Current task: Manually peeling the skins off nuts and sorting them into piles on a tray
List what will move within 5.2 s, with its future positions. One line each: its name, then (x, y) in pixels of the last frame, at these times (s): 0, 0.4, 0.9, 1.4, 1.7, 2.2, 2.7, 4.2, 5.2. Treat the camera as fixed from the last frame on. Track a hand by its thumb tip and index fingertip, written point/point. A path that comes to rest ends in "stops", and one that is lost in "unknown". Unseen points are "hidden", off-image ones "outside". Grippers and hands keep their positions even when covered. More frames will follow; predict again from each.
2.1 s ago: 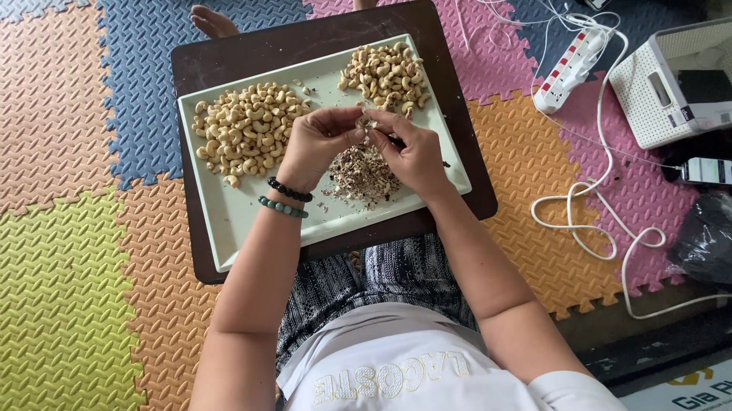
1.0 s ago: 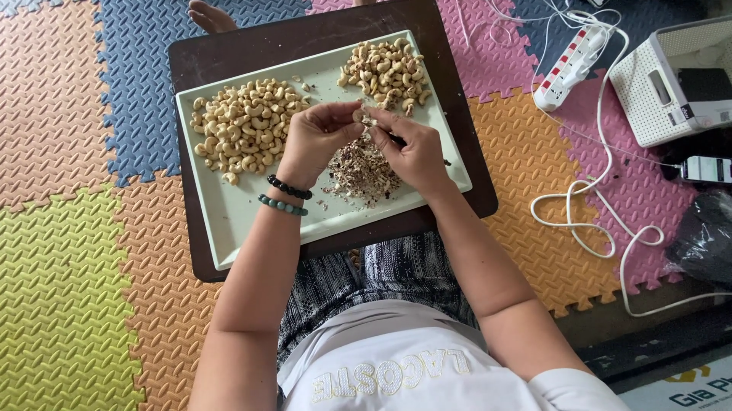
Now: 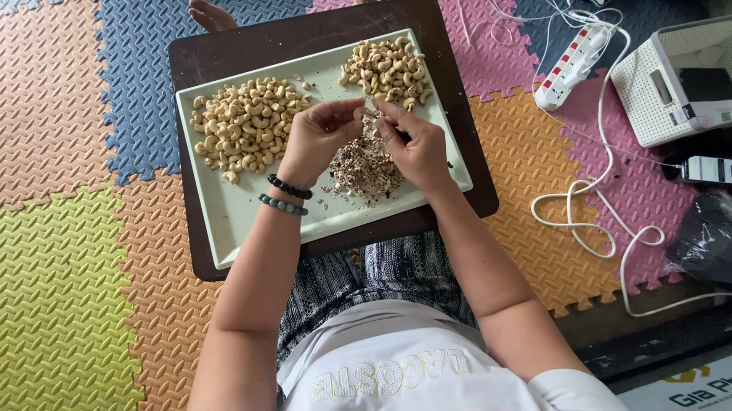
left hand: (363, 123)/(358, 102) (346, 107)/(349, 97) (347, 107)/(347, 100) (350, 108)/(349, 99) (364, 120)/(352, 95) (359, 119)/(351, 94) (361, 120)/(355, 98) (358, 120)/(362, 102) (351, 112)/(348, 101)
right hand: (381, 123)/(375, 107) (374, 129)/(367, 119) (373, 125)/(365, 114) (371, 122)/(366, 112) (371, 123)/(365, 111) (375, 123)/(368, 112) (371, 121)/(364, 114) (376, 122)/(371, 112) (383, 118)/(376, 106)

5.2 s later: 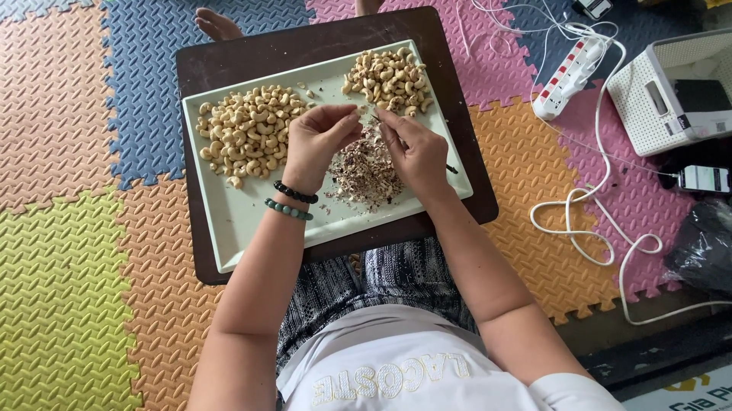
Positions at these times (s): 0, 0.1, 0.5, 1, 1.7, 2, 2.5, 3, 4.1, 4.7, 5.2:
left hand: (353, 119)/(350, 109) (354, 119)/(350, 109) (359, 120)/(355, 115) (361, 122)/(358, 110) (357, 121)/(363, 113) (355, 118)/(362, 111) (360, 121)/(362, 114) (359, 119)/(363, 105) (339, 107)/(351, 104) (286, 93)/(278, 81) (342, 81)/(349, 74)
right hand: (384, 125)/(377, 113) (382, 125)/(375, 112) (376, 126)/(368, 117) (379, 124)/(372, 116) (385, 119)/(378, 109) (381, 122)/(379, 110) (380, 123)/(374, 113) (376, 129)/(373, 116) (391, 119)/(389, 99) (394, 118)/(401, 95) (395, 118)/(399, 98)

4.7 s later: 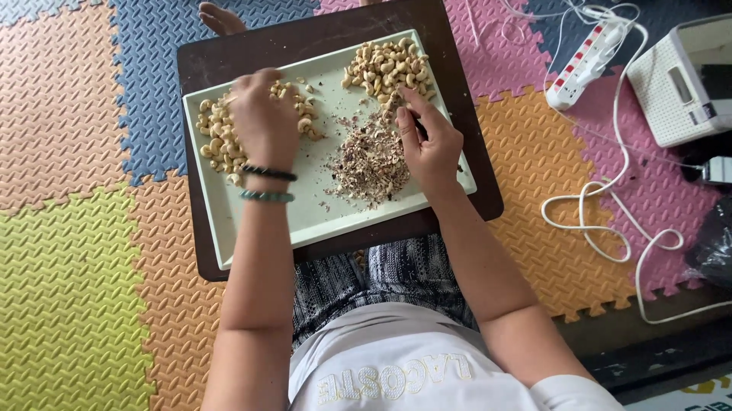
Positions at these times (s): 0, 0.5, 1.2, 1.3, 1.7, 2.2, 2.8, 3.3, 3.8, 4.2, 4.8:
left hand: (292, 89)/(284, 77) (349, 77)/(356, 69) (373, 117)/(375, 96) (374, 119)/(374, 97) (373, 120)/(374, 101) (375, 119)/(372, 101) (376, 121)/(374, 105) (374, 122)/(371, 102) (374, 119)/(373, 102) (374, 117)/(375, 101) (375, 120)/(374, 108)
right hand: (399, 113)/(406, 90) (400, 113)/(403, 93) (391, 121)/(388, 99) (390, 122)/(388, 101) (385, 124)/(385, 104) stops

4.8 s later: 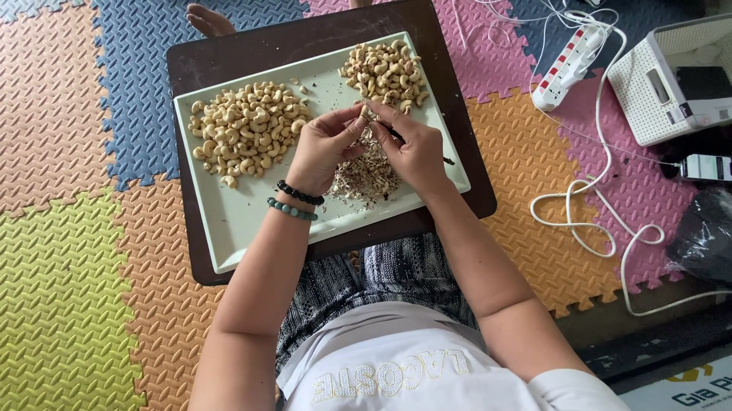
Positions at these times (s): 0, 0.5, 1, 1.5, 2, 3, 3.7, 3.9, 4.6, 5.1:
small black-handled peeling knife: (399, 137) (405, 137) (407, 134) (401, 138) (402, 137) (403, 137) (419, 127) (418, 127) (398, 138) (400, 137)
left hand: (363, 120)/(361, 108) (358, 114)/(361, 111) (349, 108)/(362, 112) (354, 113)/(358, 118) (351, 116)/(360, 107) (355, 121)/(363, 114) (345, 77)/(354, 91) (354, 81)/(355, 88) (370, 122)/(361, 100) (366, 121)/(357, 95)
right hand: (373, 124)/(370, 104) (380, 121)/(373, 106) (382, 118)/(378, 103) (375, 123)/(368, 113) (375, 122)/(372, 108) (382, 118)/(375, 107) (398, 110)/(400, 91) (396, 110)/(399, 92) (375, 125)/(367, 113) (379, 120)/(371, 110)

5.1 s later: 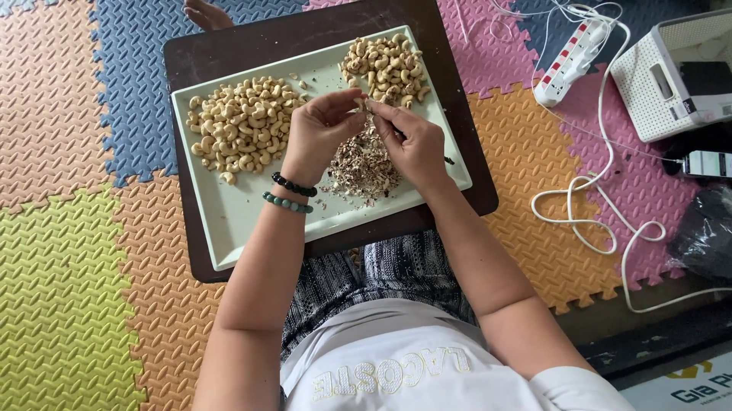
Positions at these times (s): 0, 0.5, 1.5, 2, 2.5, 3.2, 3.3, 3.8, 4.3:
small black-handled peeling knife: (400, 134) (401, 134) (401, 134) (401, 134) (404, 131) (407, 127) (406, 128) (416, 124) (418, 127)
left hand: (365, 118)/(356, 91) (367, 119)/(357, 96) (368, 122)/(361, 98) (362, 118)/(357, 96) (361, 115)/(361, 94) (355, 114)/(361, 93) (352, 113)/(360, 93) (266, 95)/(261, 76) (352, 80)/(361, 87)
right hand: (379, 117)/(370, 107) (377, 118)/(370, 110) (377, 118)/(369, 110) (374, 120)/(368, 110) (380, 114)/(374, 105) (384, 111)/(379, 99) (382, 113)/(379, 99) (393, 106)/(395, 87) (395, 103)/(395, 88)

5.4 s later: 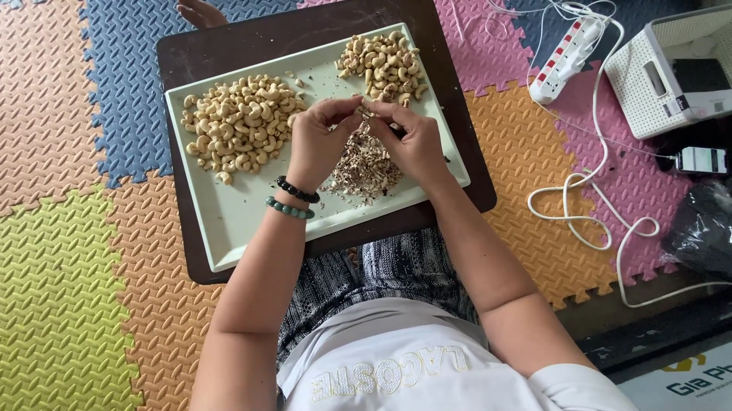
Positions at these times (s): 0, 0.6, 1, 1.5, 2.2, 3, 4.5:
left hand: (363, 119)/(357, 100) (358, 110)/(355, 96) (358, 114)/(359, 105) (362, 112)/(358, 99) (350, 105)/(353, 97) (362, 122)/(355, 97) (358, 121)/(356, 105)

